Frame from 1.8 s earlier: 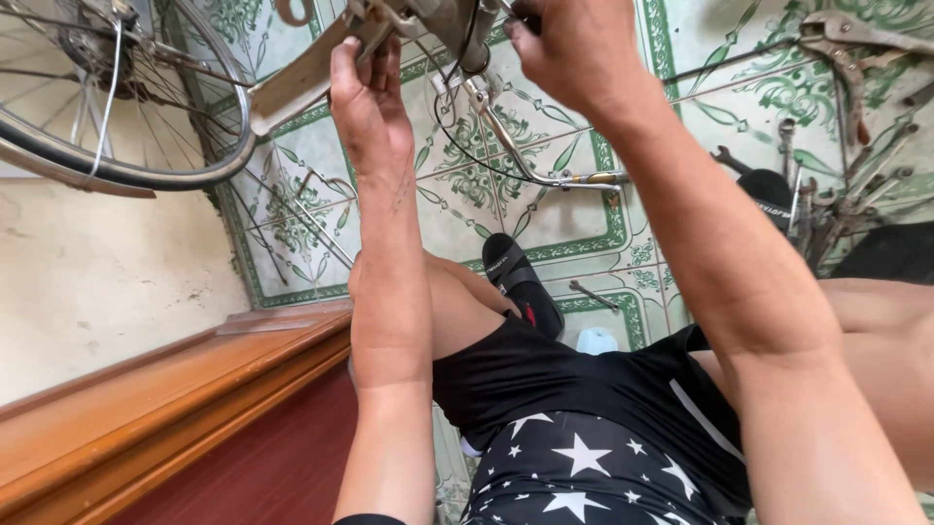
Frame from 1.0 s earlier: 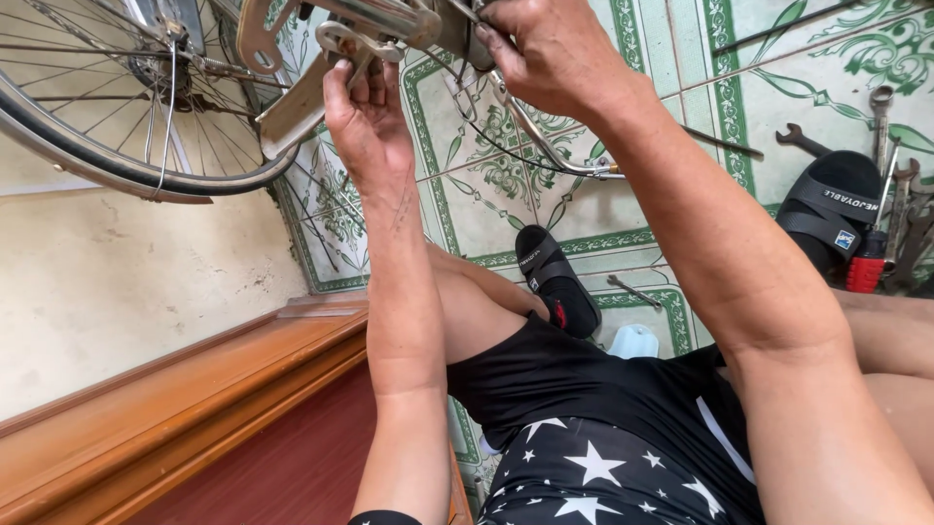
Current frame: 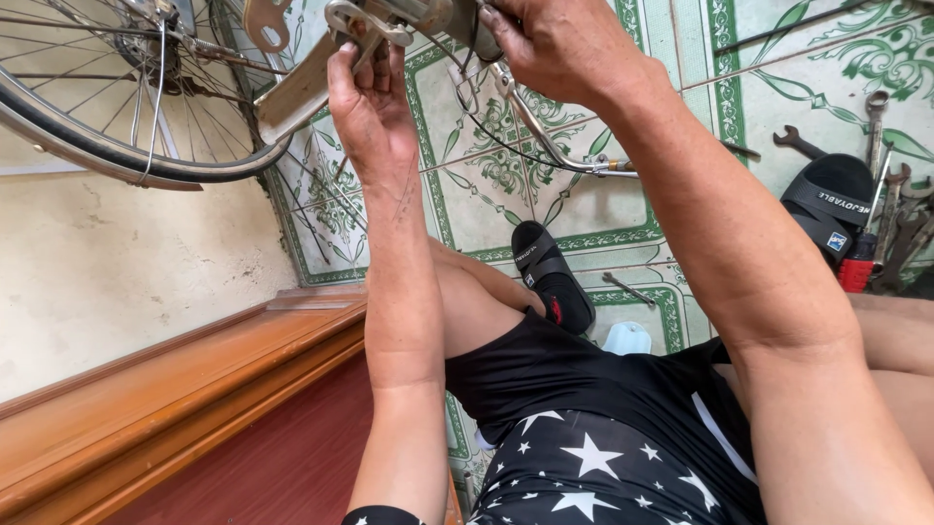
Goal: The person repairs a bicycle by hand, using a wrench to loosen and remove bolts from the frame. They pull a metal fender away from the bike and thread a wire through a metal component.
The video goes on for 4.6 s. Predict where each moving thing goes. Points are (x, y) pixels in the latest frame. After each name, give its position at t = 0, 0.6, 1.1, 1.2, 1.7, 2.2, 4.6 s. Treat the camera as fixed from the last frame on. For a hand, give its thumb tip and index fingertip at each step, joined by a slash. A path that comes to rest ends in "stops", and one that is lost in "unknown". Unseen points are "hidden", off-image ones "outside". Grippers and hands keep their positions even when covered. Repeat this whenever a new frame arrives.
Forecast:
small metal wrench: (482, 4) hidden hidden hidden outside hidden hidden
left hand: (340, 55)/(356, 53) (361, 54)/(370, 39) (373, 57)/(384, 46) (366, 55)/(378, 46) (342, 59)/(354, 52) (343, 52)/(359, 49) (370, 52)/(378, 38)
right hand: (488, 18)/(494, 20) (469, 6)/(501, 42) outside/(535, 20) outside/(542, 16) (515, 18)/(508, 3) (508, 13)/(506, 5) unknown

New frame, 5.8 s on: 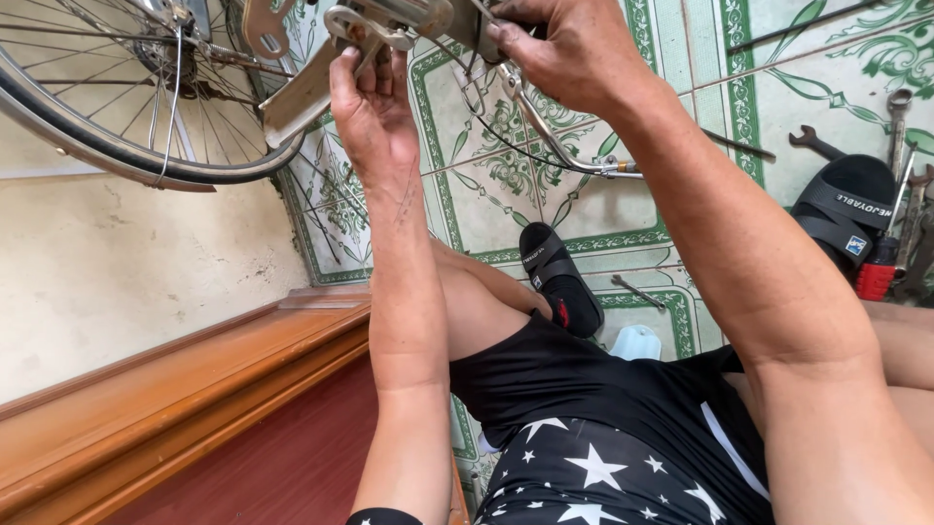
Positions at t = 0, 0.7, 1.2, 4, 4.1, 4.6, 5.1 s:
small metal wrench: (483, 12) hidden hidden hidden (507, 18) (498, 11) (495, 6)
left hand: (343, 59)/(357, 62) (346, 56)/(358, 44) (346, 57)/(362, 46) (363, 50)/(376, 35) (363, 56)/(371, 34) (345, 60)/(357, 80) (344, 55)/(357, 68)
right hand: (493, 28)/(488, 20) (496, 24)/(496, 15) (482, 17)/(512, 38) unknown

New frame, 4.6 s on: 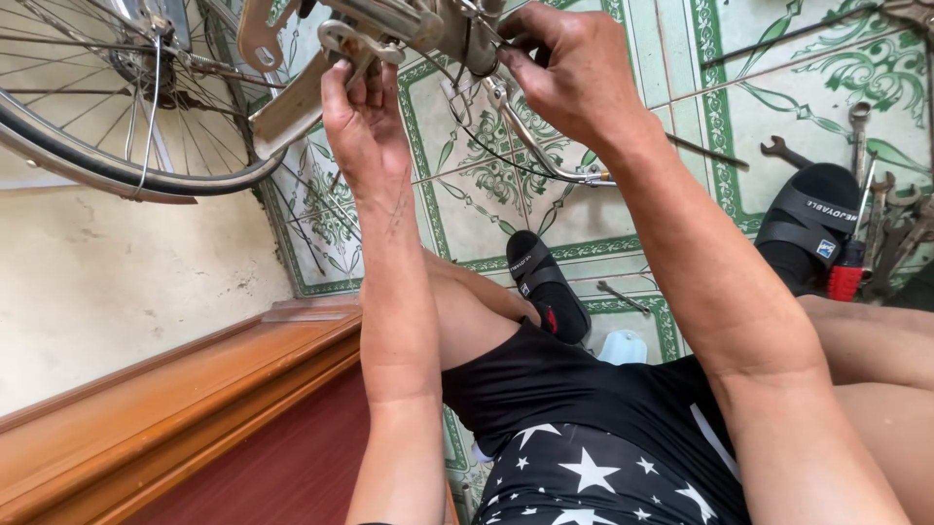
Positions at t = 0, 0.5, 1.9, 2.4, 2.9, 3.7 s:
left hand: (334, 70)/(347, 90) (333, 65)/(347, 78) (335, 65)/(353, 43) (354, 62)/(372, 46) (364, 67)/(372, 48) (332, 66)/(344, 72)
right hand: (506, 53)/(504, 30) (493, 31)/(486, 23) unknown

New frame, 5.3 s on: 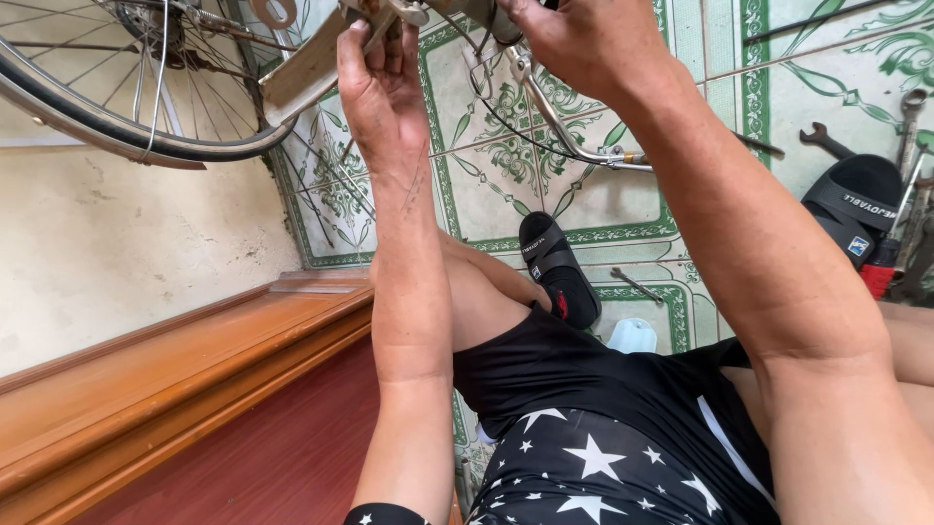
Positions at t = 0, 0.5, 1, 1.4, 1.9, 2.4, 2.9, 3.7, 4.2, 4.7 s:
left hand: (350, 31)/(367, 25) (381, 37)/(393, 16) (384, 8)/(403, 19) (368, 29)/(379, 12) (346, 35)/(360, 47) (353, 33)/(365, 51) (352, 34)/(366, 51) (352, 31)/(366, 34) (361, 37)/(373, 22) (369, 33)/(380, 31)

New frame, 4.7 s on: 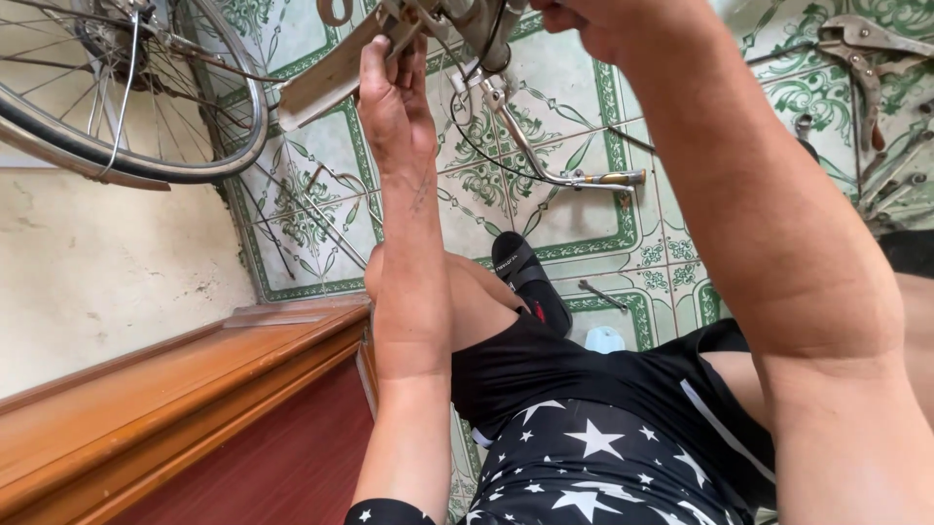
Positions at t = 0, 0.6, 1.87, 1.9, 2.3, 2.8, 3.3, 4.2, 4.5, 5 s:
small metal wrench: outside outside outside outside outside hidden hidden outside (519, 9) outside
left hand: (376, 48)/(386, 47) (361, 42)/(372, 61) (364, 43)/(375, 49) (364, 43)/(375, 50) (363, 42)/(375, 50) (366, 41)/(378, 53) (364, 45)/(377, 32) (369, 56)/(383, 45) (363, 46)/(374, 48) (368, 43)/(376, 71)
right hand: outside/(539, 16) (537, 22)/(539, 7) (526, 10)/outside (526, 11)/outside (524, 13)/outside (519, 10)/outside (516, 28)/(518, 17) (543, 24)/(535, 2) (539, 40)/(555, 36) (529, 13)/outside

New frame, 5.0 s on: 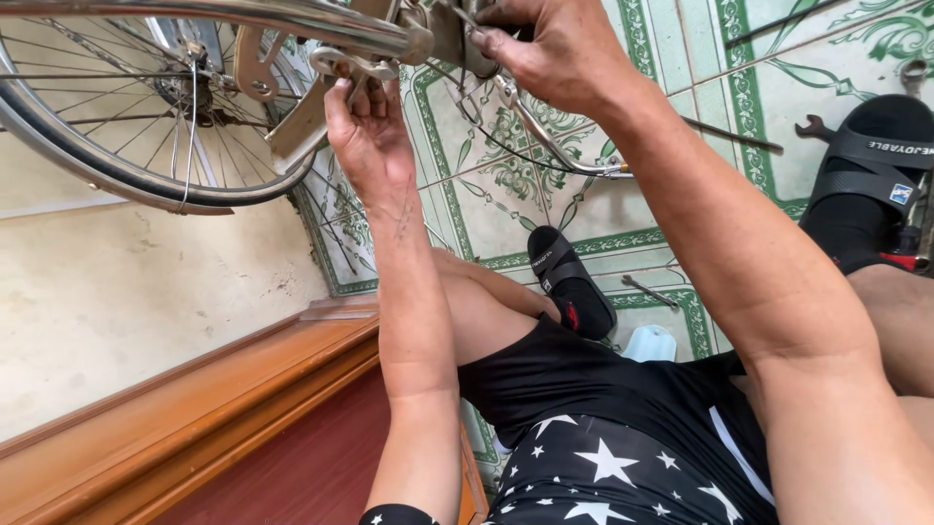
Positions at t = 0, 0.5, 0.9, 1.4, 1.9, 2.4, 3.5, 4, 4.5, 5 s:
left hand: (339, 84)/(351, 109) (336, 87)/(350, 95) (338, 89)/(353, 81) (344, 89)/(356, 81) (361, 87)/(368, 68) (350, 87)/(362, 75) (337, 83)/(351, 92) (341, 85)/(354, 97) (340, 85)/(353, 71) (359, 84)/(367, 71)
right hand: (477, 35)/(475, 19) (458, 41)/(477, 46) (454, 38)/(479, 52) (437, 36)/(468, 62) unknown

